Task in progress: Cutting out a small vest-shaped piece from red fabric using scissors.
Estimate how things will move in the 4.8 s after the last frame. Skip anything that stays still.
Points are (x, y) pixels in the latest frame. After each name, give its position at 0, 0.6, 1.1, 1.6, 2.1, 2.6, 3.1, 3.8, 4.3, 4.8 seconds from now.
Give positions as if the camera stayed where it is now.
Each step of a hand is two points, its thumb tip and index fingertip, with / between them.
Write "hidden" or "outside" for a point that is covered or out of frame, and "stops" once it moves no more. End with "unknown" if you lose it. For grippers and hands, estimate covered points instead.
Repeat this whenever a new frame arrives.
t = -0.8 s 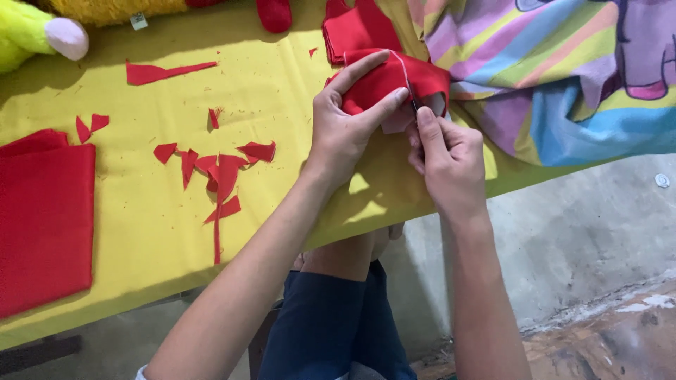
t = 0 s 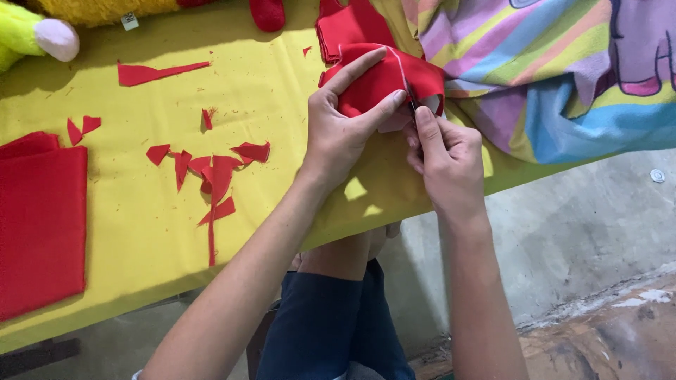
small dark scissors: (412, 103) (411, 105) (410, 104) (411, 105) (414, 99) (415, 95) (416, 92) (420, 93) (418, 82) (414, 89)
left hand: (401, 93)/(384, 51) (400, 89)/(382, 47) (399, 90)/(379, 46) (399, 93)/(380, 45) (404, 97)/(382, 49) (407, 99)/(387, 50) (411, 102)/(391, 52) (416, 109)/(397, 57) (392, 78)/(396, 57) (384, 68)/(347, 43)
right hand: (419, 109)/(419, 153) (419, 111)/(417, 153) (419, 111)/(418, 153) (417, 112)/(418, 154) (419, 108)/(415, 150) (421, 105)/(415, 150) (424, 103)/(420, 150) (427, 100)/(421, 151) (424, 90)/(416, 133) (418, 89)/(417, 135)

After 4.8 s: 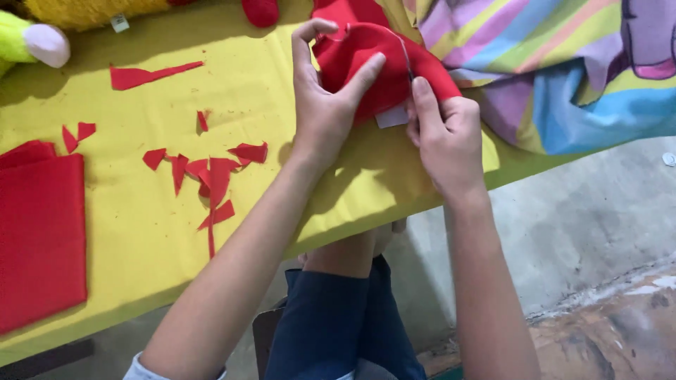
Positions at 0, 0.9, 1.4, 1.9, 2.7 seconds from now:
red fabric piece with white outline: (386, 66) (382, 72) (391, 78) stops
left hand: (379, 58)/(338, 33) (386, 59)/(366, 39) (398, 66)/(375, 37) stops
right hand: (416, 79)/(415, 127) (412, 80)/(404, 120) (426, 80)/(414, 128) stops

